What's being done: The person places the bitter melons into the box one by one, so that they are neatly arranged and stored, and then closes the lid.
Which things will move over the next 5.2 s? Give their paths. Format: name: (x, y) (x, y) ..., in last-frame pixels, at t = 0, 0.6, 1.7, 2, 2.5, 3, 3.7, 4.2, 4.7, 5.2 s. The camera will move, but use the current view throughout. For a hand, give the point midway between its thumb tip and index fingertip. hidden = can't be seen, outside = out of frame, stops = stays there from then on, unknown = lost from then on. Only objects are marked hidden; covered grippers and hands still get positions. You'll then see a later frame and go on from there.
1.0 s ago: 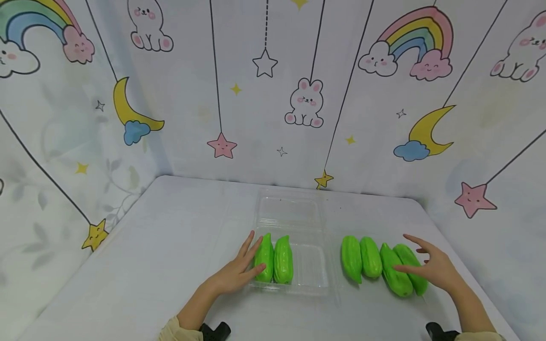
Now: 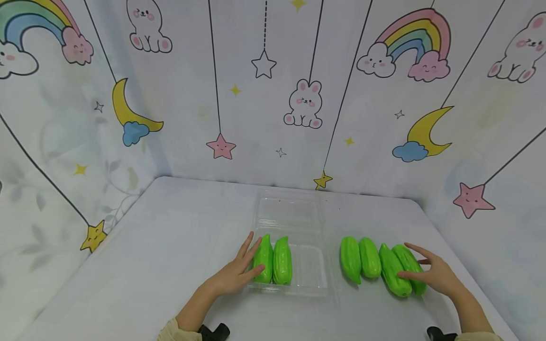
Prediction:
green bitter melon: (410, 267) (410, 267) (410, 269) (411, 268) (413, 266) (412, 259) (397, 254) (385, 252) (376, 250) (366, 248)
right hand: (406, 260) (406, 262) (410, 261) (411, 261) (414, 257) (412, 250) (399, 245) (386, 243) (377, 241) (367, 239)

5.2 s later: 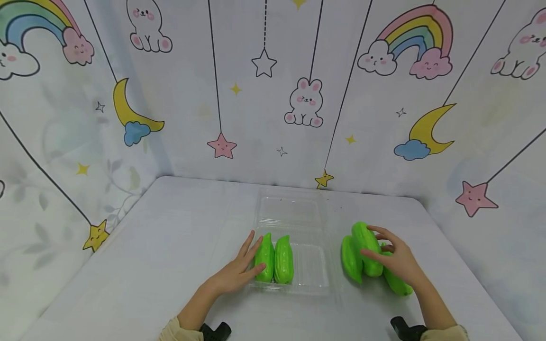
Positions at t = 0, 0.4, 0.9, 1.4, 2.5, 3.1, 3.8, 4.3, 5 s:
green bitter melon: (367, 247) (357, 246) (344, 247) (332, 246) (314, 249) (306, 254) (303, 261) stops
right hand: (368, 238) (358, 239) (344, 240) (332, 241) (313, 243) (302, 248) (298, 255) (298, 253) (302, 245)

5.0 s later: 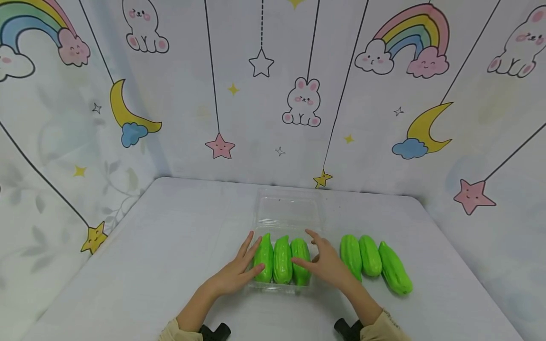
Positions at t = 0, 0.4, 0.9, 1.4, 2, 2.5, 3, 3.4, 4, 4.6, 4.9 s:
right hand: (300, 245) (306, 241) (319, 237) (332, 239) (352, 240) (365, 241) (376, 242) (382, 244) (389, 249) (389, 255) (389, 260)

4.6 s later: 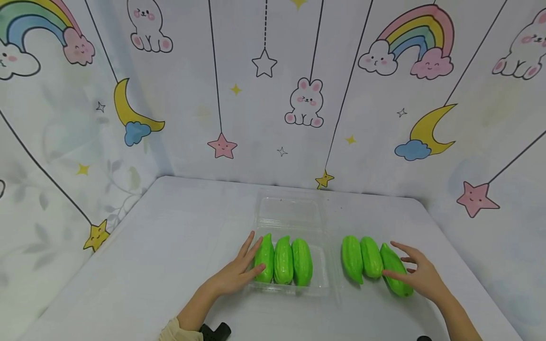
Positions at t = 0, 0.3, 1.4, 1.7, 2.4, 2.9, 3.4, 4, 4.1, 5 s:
green bitter melon: (396, 270) (396, 270) (395, 270) (396, 267) (390, 259) (378, 256) (364, 253) (350, 250) (347, 249) (327, 252)
right hand: (391, 257) (390, 262) (390, 268) (393, 264) (388, 255) (376, 253) (363, 251) (348, 247) (346, 246) (324, 249)

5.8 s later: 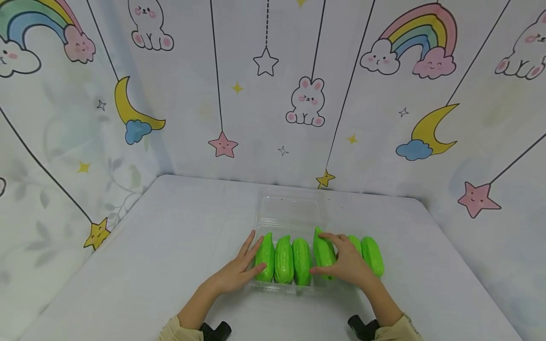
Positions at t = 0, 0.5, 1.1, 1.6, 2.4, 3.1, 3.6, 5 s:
right hand: (316, 254) (315, 253) (322, 244) (331, 241) (356, 238) (369, 240) (370, 246) (369, 256)

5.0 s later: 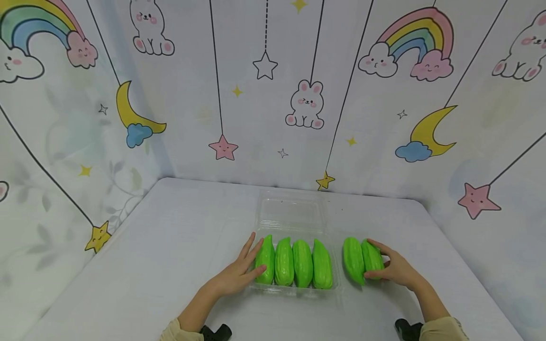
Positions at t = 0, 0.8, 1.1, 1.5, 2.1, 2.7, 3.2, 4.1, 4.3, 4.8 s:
green bitter melon: (373, 260) (377, 258) (376, 254) (371, 250) (361, 246) (352, 244) (336, 242) (312, 247) (305, 250) (292, 252)
right hand: (369, 258) (373, 255) (373, 252) (369, 247) (359, 243) (349, 242) (333, 242) (308, 246) (302, 248) (286, 250)

